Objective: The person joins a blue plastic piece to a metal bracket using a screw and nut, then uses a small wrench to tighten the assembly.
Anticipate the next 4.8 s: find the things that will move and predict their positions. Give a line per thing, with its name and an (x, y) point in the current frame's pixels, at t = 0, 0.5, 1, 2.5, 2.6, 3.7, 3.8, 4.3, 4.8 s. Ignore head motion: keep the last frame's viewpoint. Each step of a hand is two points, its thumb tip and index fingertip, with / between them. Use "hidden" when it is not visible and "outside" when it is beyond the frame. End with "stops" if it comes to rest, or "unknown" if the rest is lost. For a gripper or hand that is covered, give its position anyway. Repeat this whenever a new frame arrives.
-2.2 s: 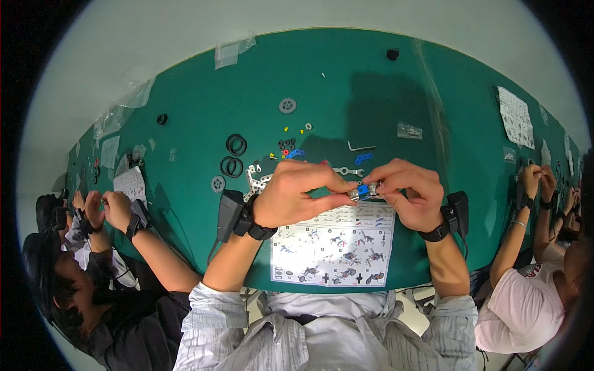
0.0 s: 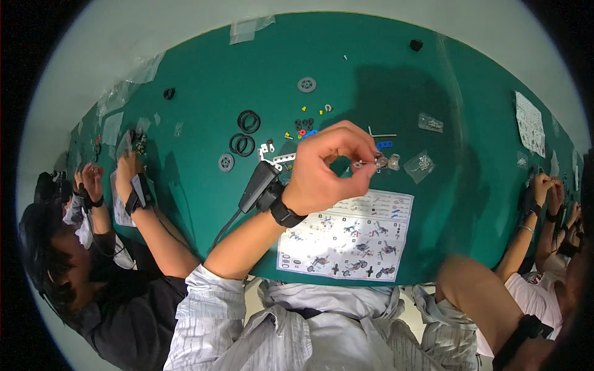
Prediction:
metal bracket assembly with blue plastic piece: (381, 162) (369, 151) (372, 136) (396, 167) (396, 168) (393, 169) (393, 167) (382, 153) (385, 166)
left hand: (369, 175)/(369, 165) (362, 161)/(360, 150) (363, 137)/(361, 140) (384, 180)/(385, 167) (384, 181)/(385, 167) (385, 182)/(383, 170) (385, 182)/(383, 169) (367, 163)/(366, 149) (370, 176)/(369, 161)

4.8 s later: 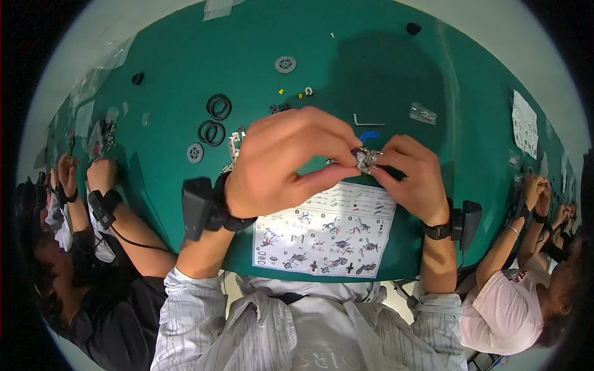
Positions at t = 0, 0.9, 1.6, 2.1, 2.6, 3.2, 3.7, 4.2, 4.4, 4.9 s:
metal bracket assembly with blue plastic piece: (364, 159) (367, 180) (371, 179) (378, 187) (382, 183) (362, 155) (366, 162) (372, 168) (376, 172) (376, 178)
left hand: (345, 173)/(345, 158) (349, 193)/(352, 184) (353, 189)/(358, 179) (353, 197)/(361, 188) (351, 192)/(363, 184) (341, 166)/(343, 152) (344, 173)/(353, 162) (347, 177)/(357, 167) (352, 181)/(362, 172) (351, 186)/(362, 174)
right hand: (373, 172)/(373, 162) (369, 181)/(372, 173) (374, 192)/(378, 182) (374, 197)/(383, 191) (373, 197)/(382, 187) (363, 176)/(364, 168) (365, 172)/(370, 167) (390, 168)/(398, 160) (384, 177)/(391, 172) (388, 186)/(394, 186)

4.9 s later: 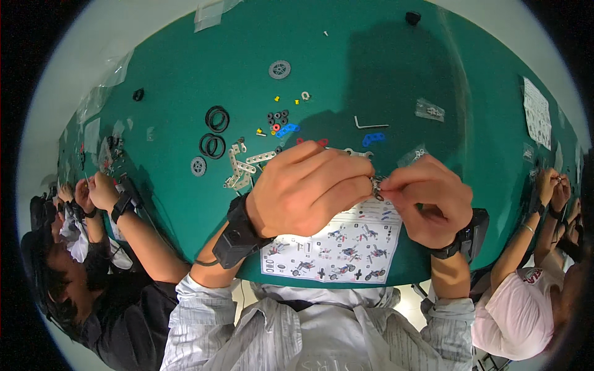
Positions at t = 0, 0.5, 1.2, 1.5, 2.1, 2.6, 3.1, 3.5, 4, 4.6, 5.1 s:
metal bracket assembly with blue plastic piece: (377, 187) (383, 193) (381, 177) (380, 171) (374, 166) (373, 166) (372, 169) (371, 171) (380, 192) (379, 200) (372, 177)
left hand: (352, 196)/(361, 184) (360, 202)/(365, 195) (346, 198)/(362, 180) (344, 194)/(364, 175) (347, 189)/(356, 176) (346, 186)/(358, 177) (350, 181)/(357, 170) (355, 181)/(360, 177) (367, 203)/(367, 193) (364, 206)/(368, 201) (343, 197)/(357, 181)
right hand: (391, 194)/(395, 196) (387, 208)/(396, 211) (382, 196)/(391, 194) (381, 192)/(394, 186) (376, 175)/(384, 157) (377, 176)/(388, 158) (380, 173)/(392, 166) (388, 183)/(389, 182) (390, 206)/(395, 212) (383, 210)/(395, 214) (374, 194)/(394, 171)

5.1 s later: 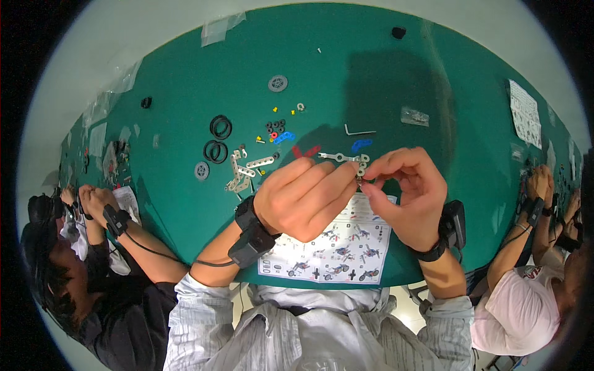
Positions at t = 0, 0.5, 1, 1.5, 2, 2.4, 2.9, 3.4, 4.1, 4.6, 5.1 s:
left hand: (335, 195)/(346, 178) (333, 199)/(350, 180) (333, 197)/(351, 179) (335, 203)/(351, 186) (335, 201)/(351, 185) (337, 201)/(350, 187) (337, 199)/(352, 183) (341, 200)/(355, 183) (340, 201)/(361, 181) (338, 203)/(357, 183) (334, 203)/(355, 184)
right hand: (363, 191)/(380, 168) (363, 189)/(375, 168) (365, 185)/(366, 177) (369, 190)/(370, 185) (367, 187)/(370, 185) (367, 189)/(370, 185) (366, 187)/(370, 185) (368, 186)/(372, 181) (371, 187)/(375, 183) (371, 189)/(374, 182) (372, 193)/(370, 181)

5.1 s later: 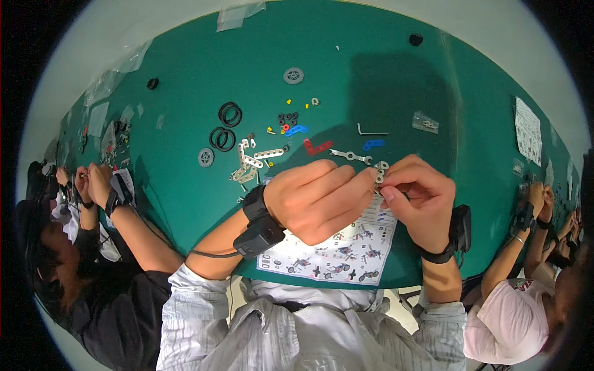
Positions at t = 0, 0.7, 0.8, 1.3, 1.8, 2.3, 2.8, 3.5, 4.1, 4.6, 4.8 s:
metal bracket assembly with blue plastic piece: (380, 176) (381, 179) (381, 179) (374, 171) (370, 164) (368, 161) (368, 164) (354, 142) (346, 130) (358, 137) (356, 148)
left hand: (344, 200)/(367, 183) (351, 203)/(368, 187) (353, 201)/(368, 187) (362, 182)/(365, 174) (358, 175)/(362, 165) (359, 171)/(362, 159) (357, 175)/(359, 164) (342, 155)/(341, 146) (334, 134)/(338, 133) (346, 141)/(345, 137) (350, 155)/(349, 149)
right hand: (382, 194)/(381, 182) (382, 198)/(384, 189) (382, 200)/(385, 192) (381, 181)/(385, 172) (377, 174)/(383, 164) (376, 171)/(384, 161) (375, 177)/(380, 169) (391, 162)/(394, 154) (389, 166)/(389, 161) (389, 182)/(389, 176) (387, 184)/(387, 180)

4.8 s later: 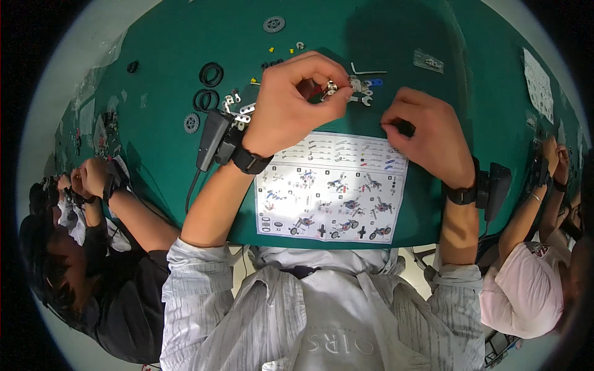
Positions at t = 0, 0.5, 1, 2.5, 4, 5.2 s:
metal bracket assembly with blue plastic piece: (351, 87) (369, 110) (373, 112) (374, 117) (372, 116) (367, 111)
left hand: (345, 96)/(343, 89) (353, 121)/(358, 112) (359, 122)/(360, 114) stops
right hand: (391, 128)/(392, 123) (383, 124)/(390, 110) (385, 125)/(386, 114) (383, 126)/(387, 119) (382, 129)/(386, 122) (376, 128)/(383, 116)

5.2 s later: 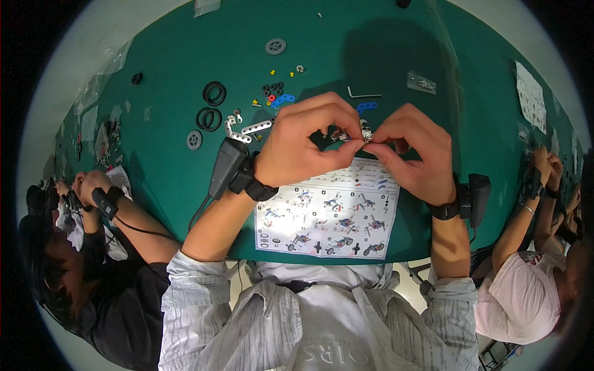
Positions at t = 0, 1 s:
metal bracket assembly with blue plastic piece: (362, 134) (374, 130)
right hand: (371, 150)/(377, 139) (381, 142)/(388, 133)

